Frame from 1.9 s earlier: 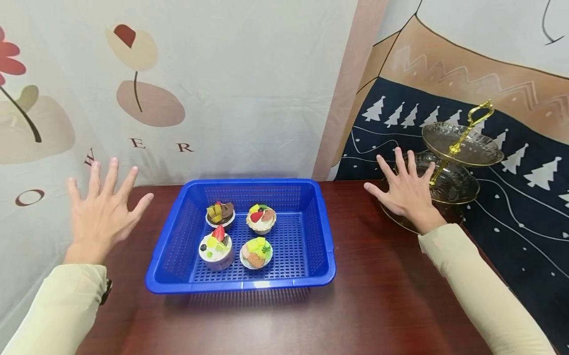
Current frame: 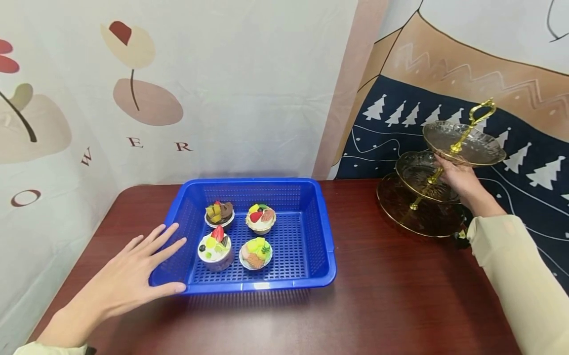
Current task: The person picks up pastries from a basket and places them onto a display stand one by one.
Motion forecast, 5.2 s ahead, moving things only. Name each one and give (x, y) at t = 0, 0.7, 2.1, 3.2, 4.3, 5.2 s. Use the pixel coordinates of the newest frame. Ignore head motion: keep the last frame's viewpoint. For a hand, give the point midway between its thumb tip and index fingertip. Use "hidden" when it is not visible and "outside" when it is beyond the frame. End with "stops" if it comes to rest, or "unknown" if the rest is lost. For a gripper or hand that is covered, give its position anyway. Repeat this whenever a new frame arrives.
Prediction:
three-tier glass and gold display stand: (435, 177) (430, 177) (371, 180) (362, 181) stops
right hand: (432, 153) (420, 154) (363, 156) (355, 170) (264, 208) (232, 234)

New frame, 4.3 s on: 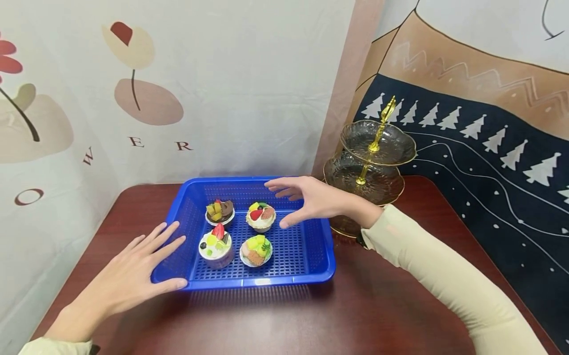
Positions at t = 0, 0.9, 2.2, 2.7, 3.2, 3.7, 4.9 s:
cupcake with yellow and green fruit and wafer: (256, 250) (256, 250) (251, 250) (249, 254) (244, 239) (246, 218) (338, 164)
right hand: (264, 205) (232, 232) (238, 256) (238, 259) (232, 244) (231, 221) (326, 165)

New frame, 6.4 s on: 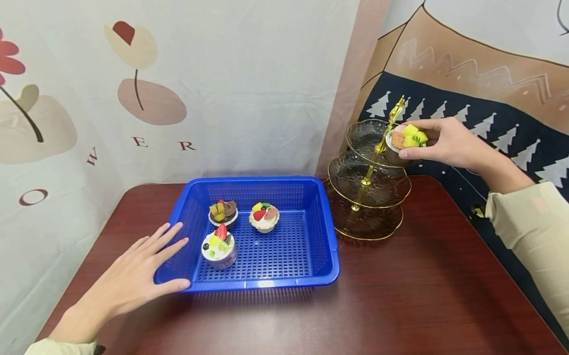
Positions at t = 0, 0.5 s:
right hand: (396, 141) (393, 111)

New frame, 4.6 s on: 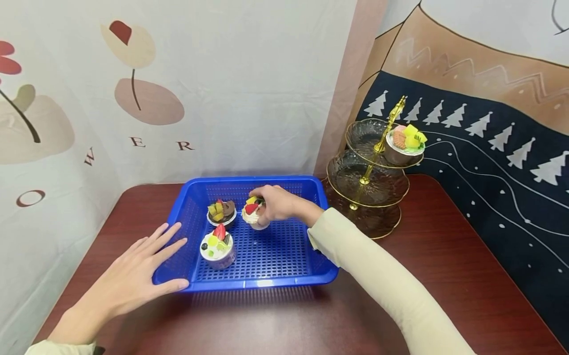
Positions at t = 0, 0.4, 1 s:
strawberry cream cupcake in beige fluted cup: (255, 213) (260, 190) (299, 172)
right hand: (245, 208) (247, 186) (287, 167)

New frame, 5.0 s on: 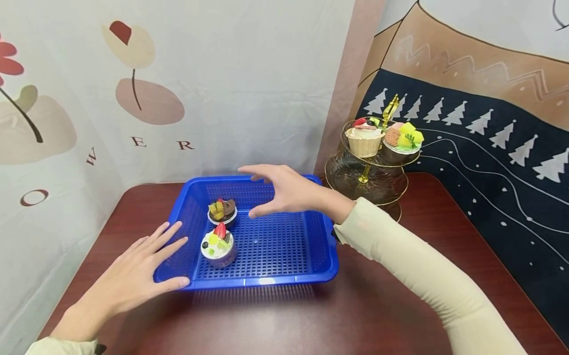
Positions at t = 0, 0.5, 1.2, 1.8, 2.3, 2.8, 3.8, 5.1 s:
white fruit cupcake in pink cup: (218, 247) (218, 247) (217, 247) (217, 248) (213, 237) (234, 217) (332, 188) (365, 184)
right hand: (234, 193) (211, 223) (204, 243) (207, 246) (204, 235) (223, 213) (327, 180) (358, 177)

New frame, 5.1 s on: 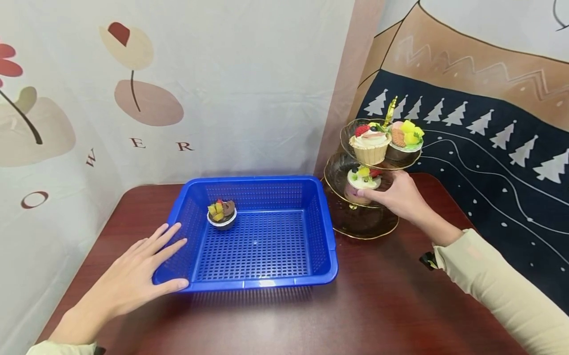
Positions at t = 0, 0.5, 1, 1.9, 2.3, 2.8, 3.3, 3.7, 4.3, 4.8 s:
white fruit cupcake in pink cup: (363, 184) (378, 184) (383, 187) stops
right hand: (357, 178) (374, 178) (380, 178) (339, 190) (285, 185) (238, 192) (216, 197) (208, 208) (206, 214) (207, 218)

